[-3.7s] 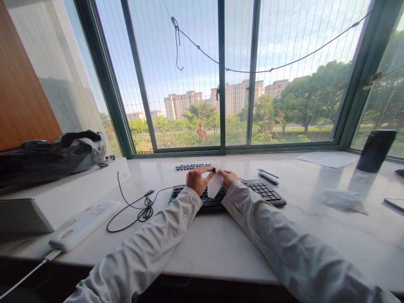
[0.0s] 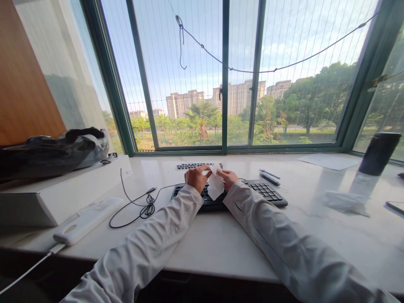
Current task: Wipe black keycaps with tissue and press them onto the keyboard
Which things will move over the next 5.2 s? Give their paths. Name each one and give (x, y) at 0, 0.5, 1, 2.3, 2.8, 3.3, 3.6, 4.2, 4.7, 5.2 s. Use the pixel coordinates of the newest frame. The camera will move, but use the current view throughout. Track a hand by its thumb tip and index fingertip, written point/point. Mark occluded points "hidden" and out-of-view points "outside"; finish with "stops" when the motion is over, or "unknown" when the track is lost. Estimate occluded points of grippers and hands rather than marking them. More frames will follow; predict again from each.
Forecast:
white tissue: (215, 185) (213, 185) (217, 181) (221, 180) (218, 189) (209, 184) (210, 189) (212, 194) (215, 197) (217, 195)
black keycap: (211, 172) (213, 171) (216, 170) (213, 167) (206, 170) (199, 188) (198, 194) (198, 194) (201, 189) (206, 178)
left hand: (213, 171)/(211, 169) (214, 172)/(212, 163) (216, 169)/(212, 163) (217, 171)/(213, 166) (207, 174)/(208, 168) (197, 194)/(200, 188) (196, 199)/(198, 192) (196, 197)/(196, 192) (200, 192)/(200, 188) (206, 182)/(207, 176)
right hand: (214, 169)/(213, 171) (213, 174)/(211, 171) (218, 166)/(216, 168) (220, 167)/(223, 166) (209, 179)/(211, 174) (202, 189)/(204, 184) (200, 194)/(201, 190) (200, 193)/(203, 192) (202, 189)/(203, 189) (206, 182)/(206, 176)

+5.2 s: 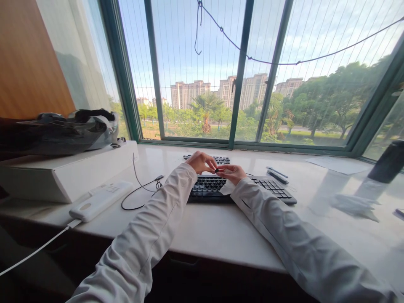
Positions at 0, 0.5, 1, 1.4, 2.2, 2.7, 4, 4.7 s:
black keycap: (217, 170) (215, 170) (210, 180) (208, 184) (207, 185) (207, 189) (207, 187) hidden
left hand: (217, 174)/(218, 169) (216, 174)/(214, 170) (209, 182)/(210, 179) (208, 185)/(207, 182) (206, 188)/(206, 184) (207, 187)/(203, 181) unknown
right hand: (217, 174)/(216, 169) (216, 173)/(215, 169) (211, 181)/(211, 180) (208, 185)/(210, 182) (210, 187)/(208, 184) (208, 189)/(211, 190) (211, 183)/(214, 186) (226, 179)/(219, 164)

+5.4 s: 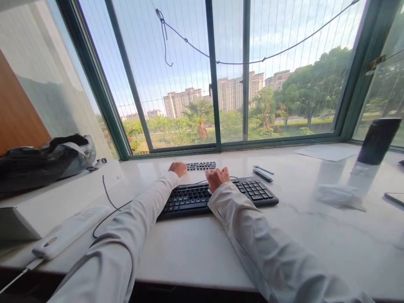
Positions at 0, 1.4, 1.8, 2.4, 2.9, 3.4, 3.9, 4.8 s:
white tissue: hidden (223, 166) (206, 173) (204, 176) (202, 180) (203, 182) (204, 180) (206, 179)
black keycap: hidden (200, 167) (198, 175) (197, 176) (198, 175) (202, 174) stops
left hand: (186, 172)/(185, 172) (200, 166)/(200, 164) (202, 175)/(200, 176) (202, 177)/(199, 176) (199, 176)/(203, 174) (202, 176)/(203, 173) (203, 176)/(205, 172) (206, 177)/(204, 173)
right hand: (211, 181)/(208, 178) (220, 164)/(219, 164) (212, 163)/(213, 167) unknown

